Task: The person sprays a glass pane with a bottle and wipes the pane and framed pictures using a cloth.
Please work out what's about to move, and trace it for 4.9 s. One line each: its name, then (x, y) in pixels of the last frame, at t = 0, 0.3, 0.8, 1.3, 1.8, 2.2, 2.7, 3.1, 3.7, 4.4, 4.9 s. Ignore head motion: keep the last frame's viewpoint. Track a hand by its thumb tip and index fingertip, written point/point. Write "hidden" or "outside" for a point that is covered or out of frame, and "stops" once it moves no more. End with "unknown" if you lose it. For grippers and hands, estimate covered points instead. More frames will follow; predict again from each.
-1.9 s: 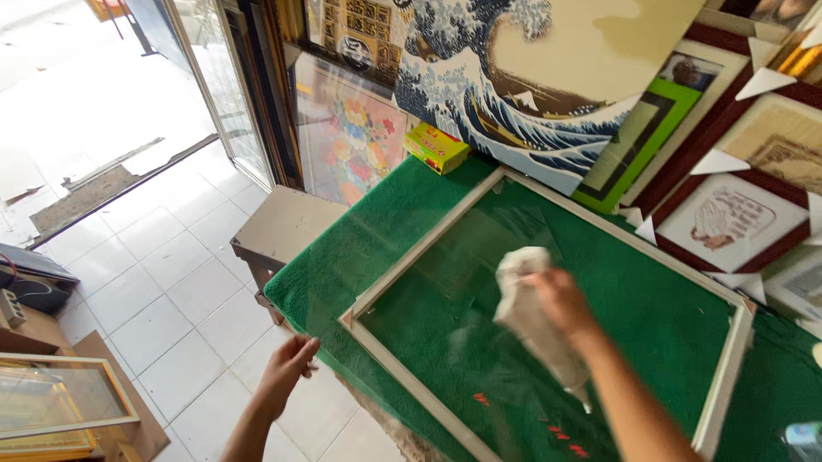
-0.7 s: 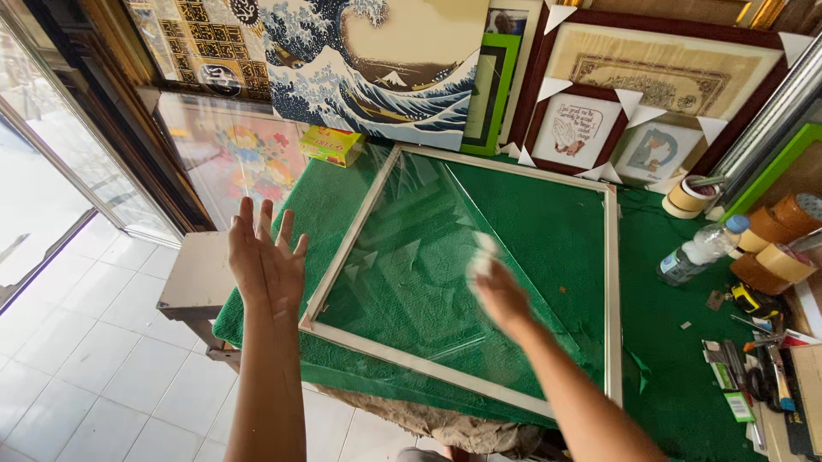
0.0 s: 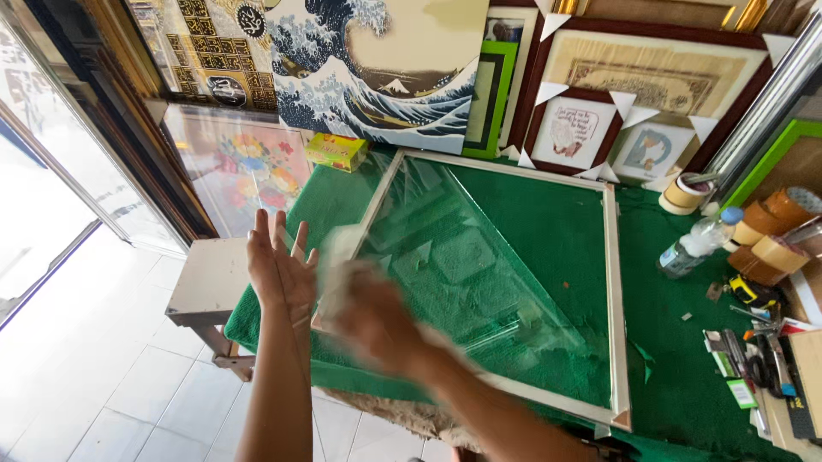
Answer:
clear glass pane: (414, 295) (412, 289) (401, 287) (400, 287) (404, 287) (391, 286) (409, 267) (403, 232) (391, 204) (378, 200) (375, 198)
off-white wiping cloth: (340, 269) (432, 242) (523, 285) (325, 341) (363, 252) (483, 239) (322, 191) (410, 168) (443, 161) stops
left hand: (255, 232)/(262, 209) (252, 227)/(260, 207) (255, 224)/(264, 205) (258, 220)/(263, 201) (251, 218)/(256, 200) (251, 215)/(261, 199) (258, 199)/(272, 185) (265, 199)/(279, 182) (268, 198)/(285, 181) (265, 201)/(282, 186) (262, 208)/(280, 192)
right hand: (348, 308)/(344, 279) (396, 257)/(403, 252) (506, 297)/(509, 284) (358, 370)/(346, 321) (372, 281)/(372, 268) (456, 253)/(459, 243) (339, 209)/(332, 188) (392, 177)/(401, 172) (420, 151)/(427, 162) (419, 154)/(426, 163) (429, 154)/(436, 162)

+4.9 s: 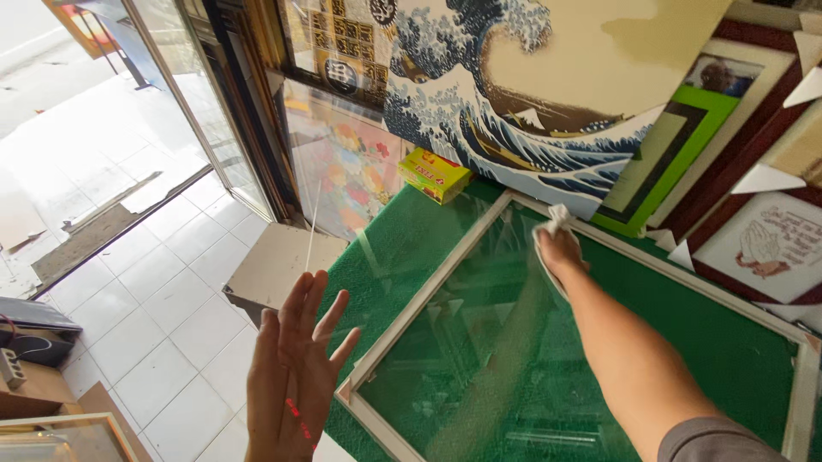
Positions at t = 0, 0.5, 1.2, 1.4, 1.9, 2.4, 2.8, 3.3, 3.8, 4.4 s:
clear glass pane: (430, 321) (437, 352) (446, 440) (437, 418) (423, 436) (431, 426) (434, 424) (447, 450) (429, 441) (450, 414)
off-white wiping cloth: (552, 237) (312, 194) (360, 343) outside outside outside outside (419, 401) (605, 407) (444, 346)
left hand: (267, 309)/(307, 276) (241, 323)/(300, 281) (268, 287)/(306, 257) (257, 288)/(305, 255) (247, 309)/(291, 273) (242, 314)/(285, 278) (252, 311)/(293, 276) (249, 312)/(290, 277) (234, 310)/(281, 276) (238, 310)/(295, 271)
right hand: (531, 222)/(537, 230) (304, 218)/(315, 199) (406, 399)/(414, 344) outside outside/(382, 459) outside outside outside/(425, 425) (575, 387)/(588, 384) (441, 368)/(449, 331)

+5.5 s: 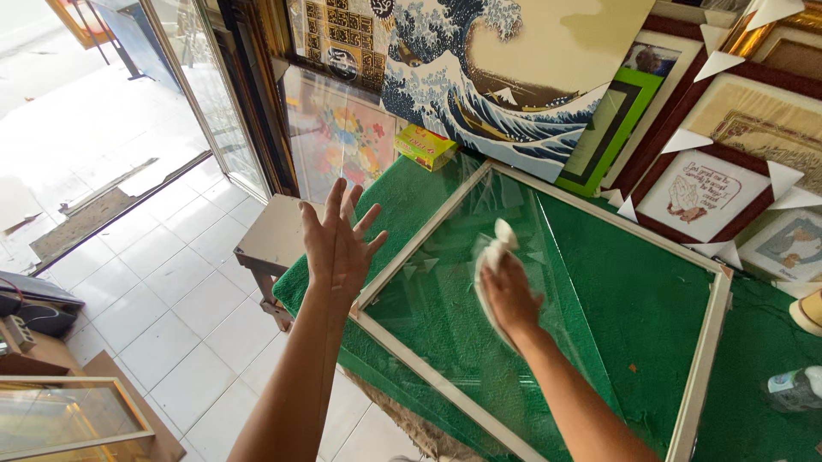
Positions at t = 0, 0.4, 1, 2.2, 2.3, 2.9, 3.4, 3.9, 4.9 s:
clear glass pane: (456, 308) (457, 310) (454, 309) (447, 310) (448, 310) (447, 312) (448, 311) (447, 312) (443, 322)
off-white wiping cloth: (492, 267) (430, 256) (412, 245) (409, 243) (409, 243) (408, 238) (410, 237) (410, 238) (532, 452)
left hand: (299, 203)/(341, 178) (302, 202)/(343, 177) (298, 207)/(339, 182) (302, 205)/(375, 226) (303, 206)/(377, 225) (304, 203)/(380, 223) (305, 201)/(378, 221) (307, 200)/(378, 219) (336, 209)/(341, 189)
right hand: (483, 265)/(495, 256) (412, 264)/(433, 232) (386, 264)/(408, 221) (383, 247)/(412, 212) (383, 246)/(412, 213) (385, 245)/(413, 210) (386, 243)/(413, 207) (386, 241)/(414, 207) (542, 430)/(546, 417)

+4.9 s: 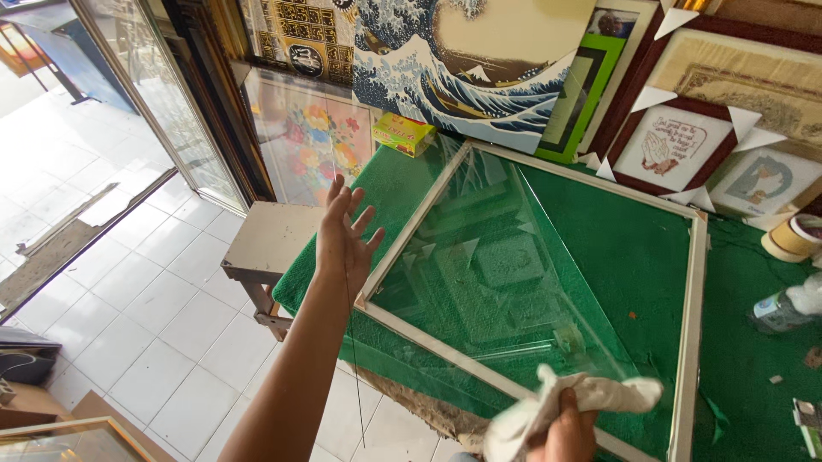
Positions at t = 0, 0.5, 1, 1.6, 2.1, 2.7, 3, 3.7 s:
off-white wiping cloth: (559, 404) (414, 350) (388, 316) (392, 301) (393, 302) (395, 310) (394, 310) (411, 354)
left hand: (344, 194)/(342, 176) (341, 199)/(338, 178) (351, 214)/(338, 181) (356, 213)/(341, 178) (358, 213)/(343, 177) (361, 215)/(343, 178) (361, 215)/(343, 179) (355, 219)/(336, 186)
right hand: (566, 382)/(566, 371) (422, 347)/(410, 336) (409, 290)/(390, 287) (409, 277)/(398, 285) (410, 274)/(399, 278) (412, 276)/(401, 280) (412, 275)/(399, 282) (427, 305)/(418, 306)

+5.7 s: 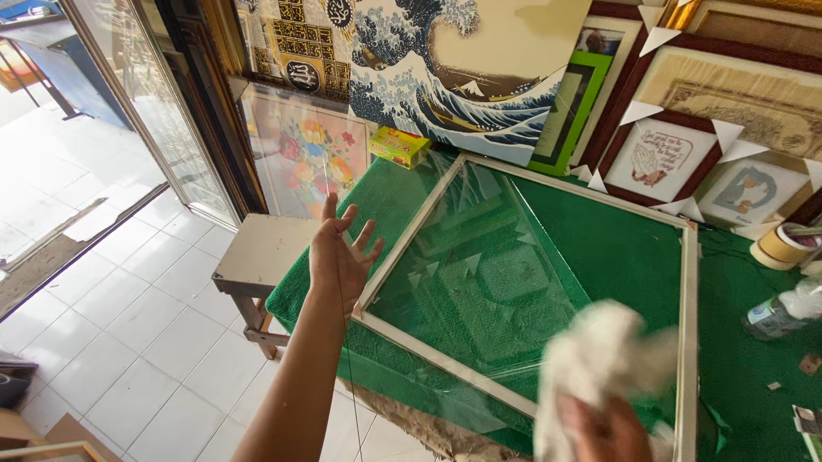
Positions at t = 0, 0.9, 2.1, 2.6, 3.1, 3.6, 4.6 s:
clear glass pane: (456, 302) (444, 316) (446, 321) (449, 244) (450, 218) (442, 235) (443, 228)
off-white wiping cloth: (597, 366) (372, 321) (565, 284) (400, 148) (437, 158) (322, 189) (347, 135)
left hand: (348, 225)/(330, 196) (324, 233)/(320, 220) (321, 237)/(319, 219) (331, 212)/(330, 198) (327, 218)/(336, 208) (307, 236)/(325, 221) (307, 235)/(330, 219)
right hand: (544, 440)/(566, 432) (373, 342)/(379, 319) (526, 283)/(541, 277) (382, 162)/(390, 147) (419, 147)/(427, 160) (301, 220)/(303, 190) (350, 112)/(361, 131)

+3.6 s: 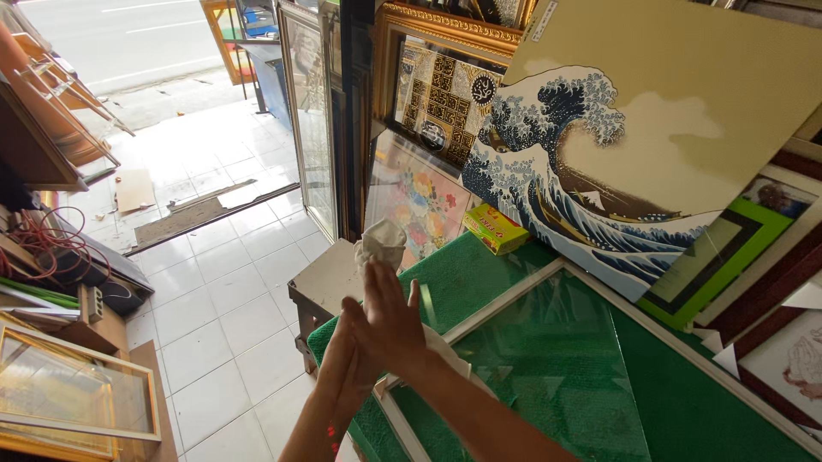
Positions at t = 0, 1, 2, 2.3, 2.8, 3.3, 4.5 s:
clear glass pane: (488, 359) (490, 354) (487, 360) (487, 358) (488, 364) (491, 359) (471, 427)
off-white wiping cloth: (384, 263) (438, 210) (391, 289) (402, 246) (388, 252) (410, 314) (477, 451)
left hand: (349, 306)/(377, 293) (347, 308)/(380, 294) (349, 295)/(388, 280) (355, 294)/(397, 281) (349, 292)/(393, 279) (357, 286)/(399, 275) (362, 297)/(380, 285)
right hand: (350, 289)/(369, 256) (448, 191)/(454, 209) (389, 275)/(399, 241) (385, 276)/(397, 242) (390, 245)/(386, 228) (410, 319)/(413, 292) outside/(476, 422)

